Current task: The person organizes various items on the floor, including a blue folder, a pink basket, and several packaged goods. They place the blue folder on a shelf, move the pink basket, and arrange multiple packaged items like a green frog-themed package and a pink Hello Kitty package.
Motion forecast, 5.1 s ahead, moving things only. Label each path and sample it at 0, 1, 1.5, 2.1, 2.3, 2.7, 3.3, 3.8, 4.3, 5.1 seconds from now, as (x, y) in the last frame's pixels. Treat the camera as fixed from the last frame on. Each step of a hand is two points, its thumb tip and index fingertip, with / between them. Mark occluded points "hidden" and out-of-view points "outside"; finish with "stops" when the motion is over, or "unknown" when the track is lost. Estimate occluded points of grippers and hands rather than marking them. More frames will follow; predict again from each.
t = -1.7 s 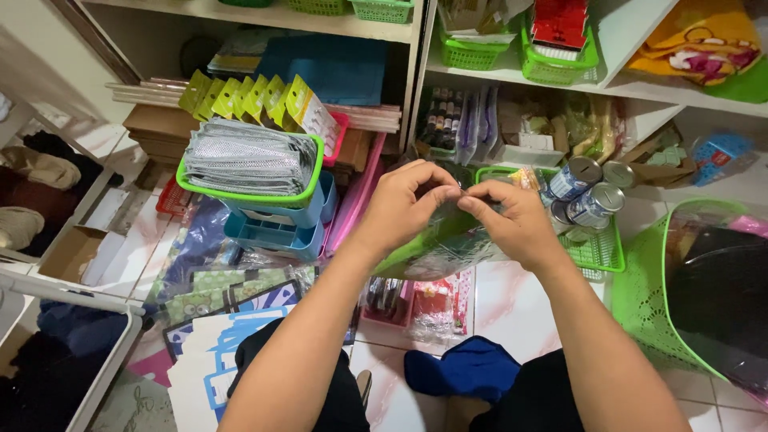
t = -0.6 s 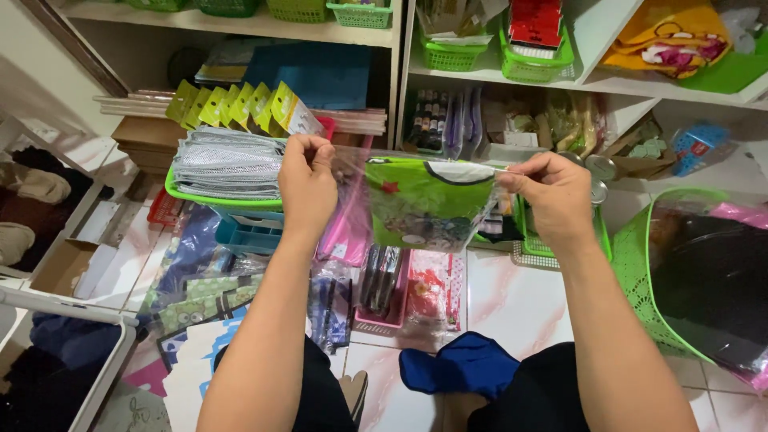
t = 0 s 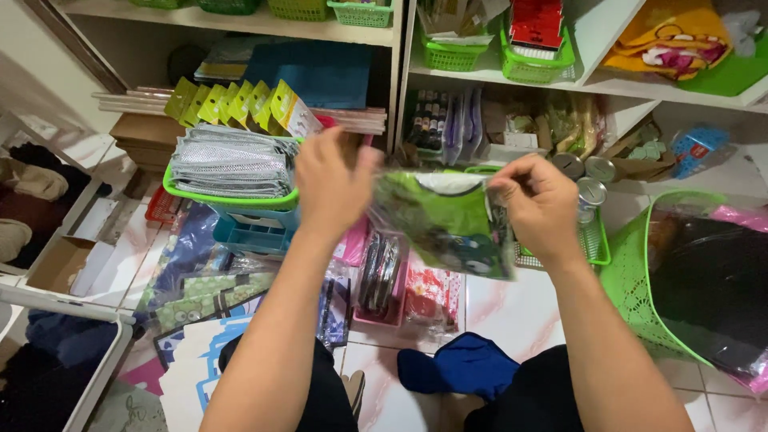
green frog-print package: (442, 222) (456, 235) (465, 220) (528, 263) (516, 268) (502, 277) (501, 296) (510, 267) stops
pale pink and red plastic-wrapped package: (430, 292) (430, 292) (430, 292) (430, 292) (430, 292) (448, 248) (463, 253) (496, 240) (510, 265) (517, 272)
left hand: (371, 151)/(335, 128) (439, 219)/(430, 203) (441, 159)/(426, 157) (450, 233)/(441, 237) (436, 281)/(425, 272) (433, 282)/(429, 274) (450, 293)/(417, 278) (487, 287)/(470, 276) (498, 292)/(478, 280) (478, 284)/(480, 294)
right hand: (499, 177)/(504, 177) (512, 189)/(509, 184) (447, 288)/(467, 210) (527, 247)/(532, 231) (517, 269)/(519, 262) (518, 292)/(544, 280) (519, 332)/(525, 333) (505, 264)/(493, 277) (503, 284)/(499, 281) (506, 298)/(513, 294)

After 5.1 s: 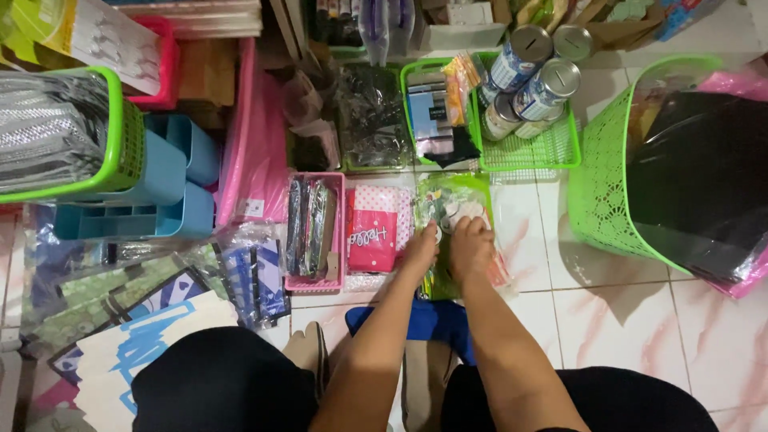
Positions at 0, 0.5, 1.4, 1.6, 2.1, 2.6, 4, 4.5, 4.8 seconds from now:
pale pink and red plastic-wrapped package: (466, 234) (469, 241) (452, 247) stops
pink polka-dot Hello Kitty package: (377, 230) (377, 230) (377, 230) (377, 230) (377, 230) (377, 230) (364, 234) (370, 241) (427, 236)
left hand: (432, 224)/(437, 233) (467, 195)/(459, 189) (464, 290)/(447, 246) (462, 298)/(442, 250) (464, 318)/(466, 270) (473, 321)/(468, 272) (360, 248)/(342, 250) (370, 239)/(358, 254) (426, 236)/(407, 231)
right hand: (464, 237)/(472, 231) (456, 234)/(460, 232) (486, 254)/(507, 252) (472, 259)/(474, 265) (499, 268)/(511, 268) (515, 277)/(531, 272) (381, 243)/(399, 250) (392, 238)/(407, 233) (444, 235)/(448, 213)

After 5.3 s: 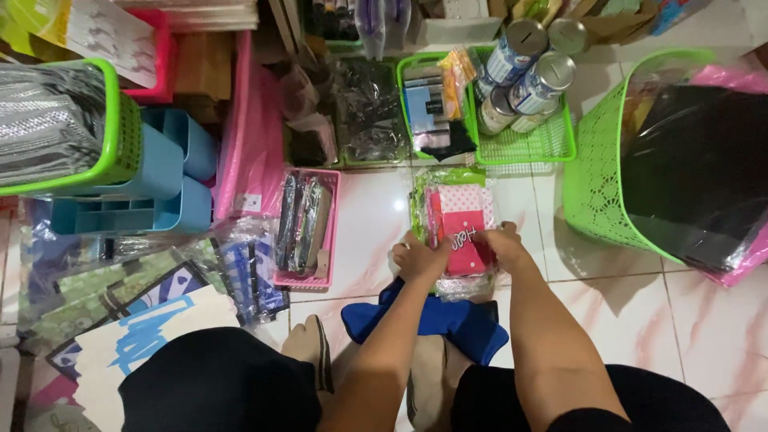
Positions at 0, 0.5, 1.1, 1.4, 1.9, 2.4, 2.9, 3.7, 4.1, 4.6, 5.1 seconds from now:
green frog-print package: (446, 222) (433, 230) (409, 221) stops
pink polka-dot Hello Kitty package: (463, 230) (437, 235) (414, 213) (401, 196) stops
small pink basket of wrapped items: (307, 227) (307, 227) (307, 227) (307, 227) (307, 227) (301, 211) (288, 261) stops
blue and dark gray cloth: (434, 320) (434, 320) (434, 320) (434, 320) (434, 320) (381, 281) (409, 264) (344, 193) (269, 289) (316, 176) (304, 203)
left hand: (452, 240)/(406, 234) (427, 229)/(392, 236) (415, 220)/(388, 181) (383, 228)/(342, 234) (366, 232)/(344, 234) (319, 273)/(315, 256) (355, 274)/(348, 245) (179, 276)/(163, 270) outside/(157, 170) (214, 261)/(192, 215) (174, 326)/(156, 294)
right hand: (475, 236)/(495, 230) (446, 240)/(453, 250) (415, 222)/(401, 229) (402, 207)/(393, 210) (384, 257)/(393, 262) (371, 259)/(385, 246) (385, 236)/(387, 227) (436, 82)/(475, 92) (125, 203)/(165, 217) (298, 169)/(255, 155) (267, 178)/(242, 188)

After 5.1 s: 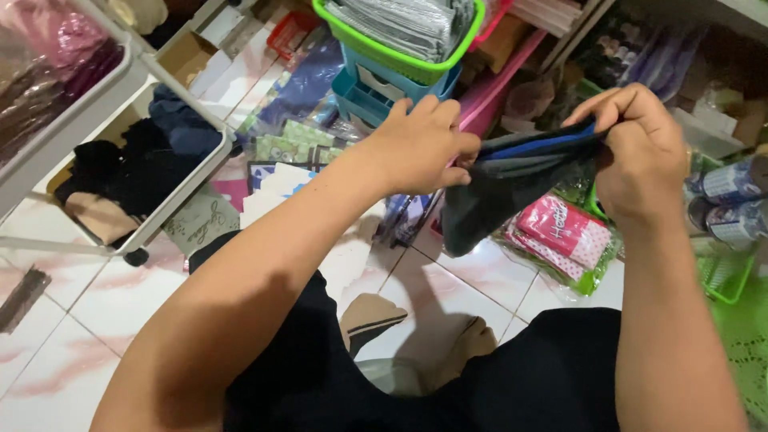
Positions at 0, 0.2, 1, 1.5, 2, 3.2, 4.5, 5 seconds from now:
blue and dark gray cloth: (516, 178) (490, 179) (540, 237) (413, 299) stops
stack of flat blue and white cartons: (300, 210) (300, 210) (300, 210) (300, 210) (289, 222) (363, 144) (423, 261) (437, 256)
white panda envelope packet: hidden hidden hidden hidden hidden (344, 236) hidden (530, 81)
left hand: (462, 191)/(462, 167) (444, 190)/(418, 157) (519, 191)/(503, 173) (365, 162)/(354, 151) (294, 250)/(279, 272) (284, 138)/(307, 131) (384, 173)/(379, 168) (535, 83)/(515, 73)
right hand: (610, 138)/(602, 134) (588, 139)/(574, 151) (566, 253)/(559, 246) (382, 208)/(388, 177) (309, 213)/(324, 176) (389, 155)/(396, 127) (444, 242)/(442, 229) (496, 140)/(527, 92)

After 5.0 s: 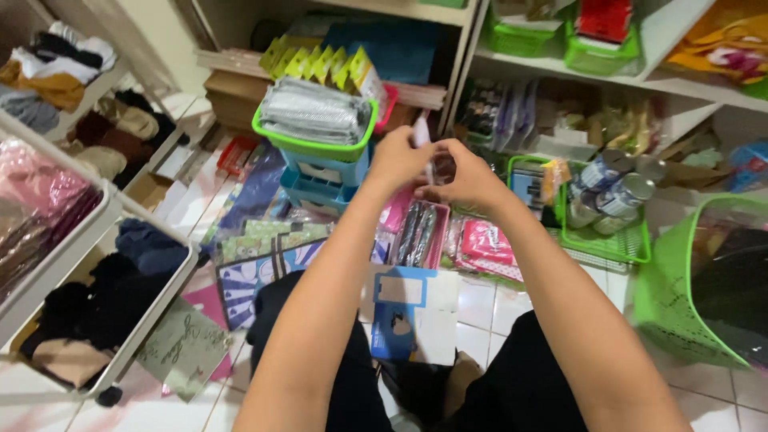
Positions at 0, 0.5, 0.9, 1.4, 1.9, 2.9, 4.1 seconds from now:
white panda envelope packet: (424, 146) (482, 117) (472, 122) (473, 122) (476, 127) (467, 124) outside
left hand: (434, 145)/(418, 142) (462, 133)/(456, 128) (455, 145)/(447, 147) (452, 155)/(446, 158) (451, 165)/(444, 166) (444, 143)/(441, 140) outside
right hand: (419, 195)/(430, 153) (480, 141)/(484, 127) (475, 145)/(476, 140) (478, 154)/(480, 147) (481, 159)/(485, 153) (481, 147)/(483, 144) outside

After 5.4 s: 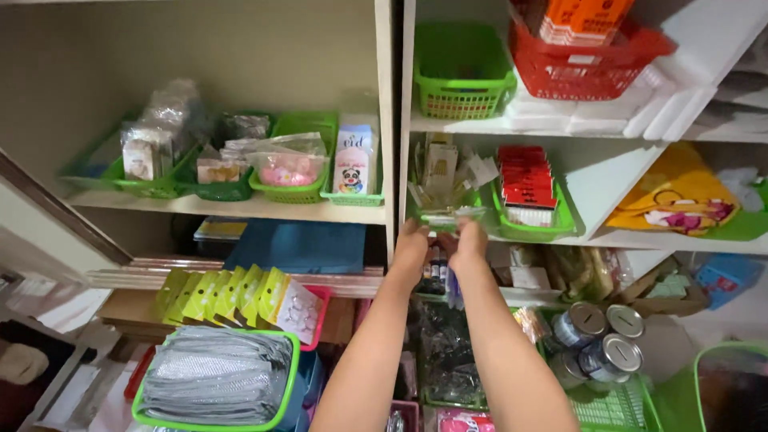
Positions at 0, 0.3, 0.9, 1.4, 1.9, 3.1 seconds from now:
green basket of carded pins: (449, 192) (454, 193) (478, 249) (473, 361) (402, 429) outside
left hand: (426, 227)/(428, 218) (429, 231)/(428, 218) (414, 269)/(429, 267) (405, 350)/(438, 354) (357, 428)/(372, 423) outside
right hand: (460, 219)/(460, 218) (467, 217)/(467, 215) (513, 296)/(508, 287) (510, 401)/(497, 382) outside (414, 403)/(457, 392)

